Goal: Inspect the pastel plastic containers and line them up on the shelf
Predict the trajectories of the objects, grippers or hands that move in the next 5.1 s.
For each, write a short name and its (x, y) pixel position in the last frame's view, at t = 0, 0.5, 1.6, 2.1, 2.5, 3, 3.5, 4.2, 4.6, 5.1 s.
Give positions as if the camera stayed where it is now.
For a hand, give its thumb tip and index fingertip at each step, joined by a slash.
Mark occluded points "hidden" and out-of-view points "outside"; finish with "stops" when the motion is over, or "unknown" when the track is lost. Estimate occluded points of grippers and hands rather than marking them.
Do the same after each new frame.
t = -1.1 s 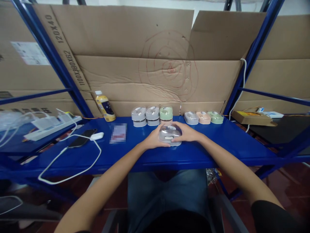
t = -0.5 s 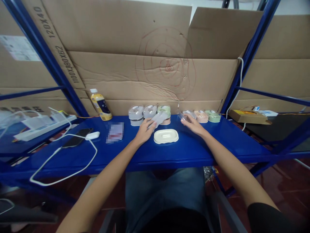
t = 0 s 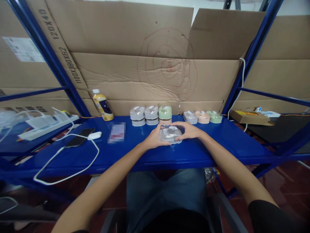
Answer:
gray soap dish insert: (170, 135) (170, 135) hidden hidden (202, 112) stops
clear lid of gray soap dish: (172, 131) (170, 133) hidden hidden (203, 109) stops
cream base of gray soap dish: (170, 140) (171, 140) hidden hidden (203, 115) stops
green soap dish insert: (165, 112) (165, 112) (165, 112) (167, 111) (166, 112) (171, 135) (168, 135) (164, 123) (168, 134) (167, 135)
clear lid of green soap dish: (165, 109) (165, 109) (165, 109) (167, 109) (166, 109) (174, 129) (176, 124) (189, 115) (170, 130) (168, 133)
cream base of green soap dish: (165, 116) (165, 116) (165, 116) (167, 122) (170, 129) (173, 140) (168, 140) stops
left hand: (171, 145)/(167, 123) (170, 145)/(165, 121) (168, 134)/(165, 122) (173, 113)/(163, 107) (173, 114)/(163, 105) (169, 142)/(172, 126) (167, 142)/(167, 124) (161, 129)/(162, 126) (169, 142)/(165, 123) (169, 144)/(165, 124)

